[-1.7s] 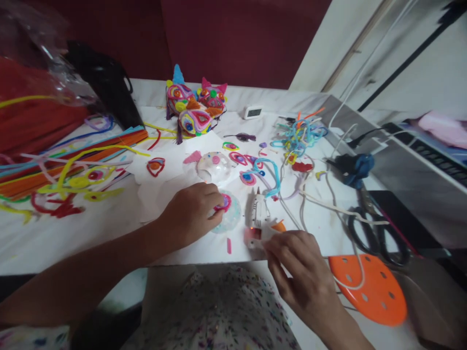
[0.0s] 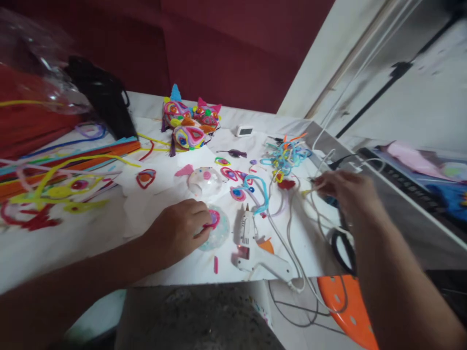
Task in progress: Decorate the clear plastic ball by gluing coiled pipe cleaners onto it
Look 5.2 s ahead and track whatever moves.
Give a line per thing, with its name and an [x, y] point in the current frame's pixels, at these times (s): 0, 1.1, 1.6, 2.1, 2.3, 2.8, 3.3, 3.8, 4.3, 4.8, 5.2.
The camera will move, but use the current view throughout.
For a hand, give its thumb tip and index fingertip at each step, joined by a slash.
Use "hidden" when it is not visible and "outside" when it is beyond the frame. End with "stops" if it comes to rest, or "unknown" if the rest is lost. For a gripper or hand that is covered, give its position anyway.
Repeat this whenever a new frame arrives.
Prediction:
left hand: [202, 219]/[207, 229] [210, 221]/[208, 231] [210, 223]/[207, 234] [212, 222]/[209, 233] [214, 221]/[211, 230] [213, 220]/[212, 228] [214, 221]/[212, 228] [214, 220]/[213, 228] [208, 224]/[215, 228] stops

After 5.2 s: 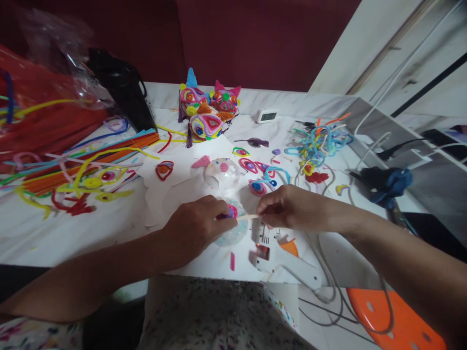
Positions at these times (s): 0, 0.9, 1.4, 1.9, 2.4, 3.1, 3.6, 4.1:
pale peach pipe cleaner: [250, 216] [236, 199] [234, 200] [232, 200] [230, 200] [237, 203] [246, 199] [243, 204]
right hand: [263, 222]/[261, 229] [240, 194]/[239, 201] [232, 200]/[231, 205] [237, 199]/[226, 205] [240, 199]/[226, 201] [240, 201]/[236, 201] [251, 210]/[242, 212] [245, 217]/[237, 217]

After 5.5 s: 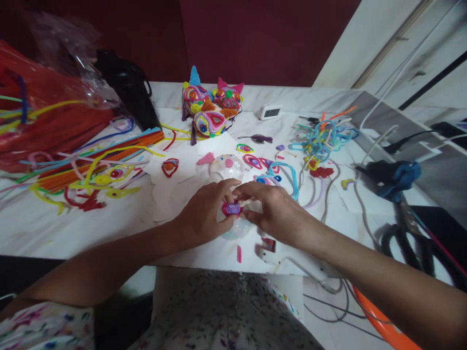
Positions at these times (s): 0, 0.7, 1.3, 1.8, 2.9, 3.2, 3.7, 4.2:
pale peach pipe cleaner: [247, 203] [267, 207] [299, 183] [295, 184] [314, 174] [233, 203] [239, 200] [247, 234]
clear plastic ball with pink and purple coil: [236, 218] [237, 217] [227, 211] [215, 210] stops
left hand: [229, 212]/[240, 186] [233, 233]/[241, 188] [213, 220]/[240, 175] [216, 194]/[223, 175] [231, 210]/[217, 222] [221, 192]/[212, 207] [196, 168]/[188, 184] [198, 179]/[190, 191]
right hand: [245, 211]/[229, 202] [271, 206]/[255, 206] [278, 198]/[271, 201] [278, 196]/[277, 220] [244, 212]/[231, 201] [253, 211]/[239, 204] [283, 222]/[265, 224] [237, 183]/[229, 156]

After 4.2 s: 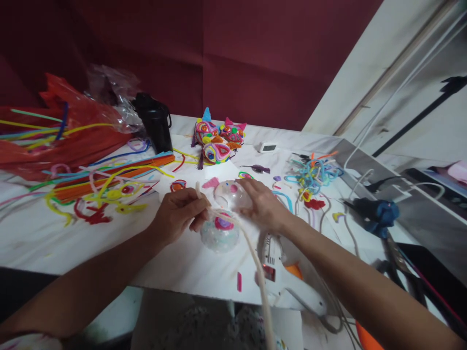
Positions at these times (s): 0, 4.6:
pale peach pipe cleaner: [254, 255] [215, 290]
clear plastic ball with pink dot and fin: [231, 194] [228, 185]
left hand: [215, 202]/[204, 212] [210, 248]/[200, 254]

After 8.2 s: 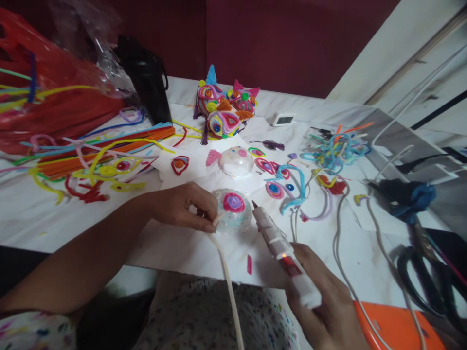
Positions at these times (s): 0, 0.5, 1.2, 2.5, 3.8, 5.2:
white hot glue gun: [286, 257] [295, 236] [302, 250] [291, 219] [300, 258] [300, 247]
pale peach pipe cleaner: [229, 282] [228, 279] [230, 281] [228, 275] [235, 276] [319, 252]
left hand: [222, 233]/[209, 237] [219, 236]/[208, 238] [217, 233]/[208, 238] [218, 237]/[206, 239] [217, 225]/[213, 229] [232, 202]/[232, 184]
right hand: [283, 284]/[273, 253] [289, 257]/[279, 250] [300, 272]/[288, 257] [288, 243]/[279, 245] [304, 290]/[295, 253] [260, 209]/[264, 205]

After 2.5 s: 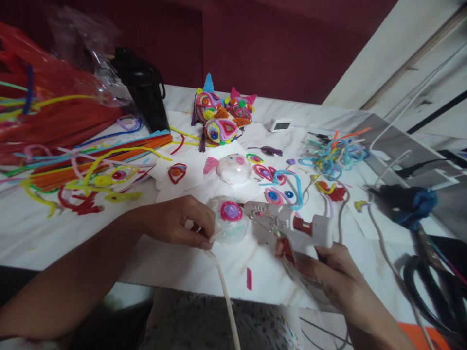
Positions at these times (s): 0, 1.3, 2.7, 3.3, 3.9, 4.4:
white hot glue gun: [292, 229] [302, 272] [302, 260] stops
pale peach pipe cleaner: [226, 294] [234, 295] [322, 271] [326, 255] stops
left hand: [216, 252]/[203, 254] [214, 238]/[210, 243] [230, 215]/[230, 195] [220, 221]/[223, 223] [221, 238]/[228, 248] [220, 231]/[227, 235]
right hand: [290, 256]/[280, 257] [308, 306]/[297, 266] [259, 224]/[263, 217] [259, 225]/[264, 232] [254, 218]/[265, 218] [253, 213]/[264, 219]

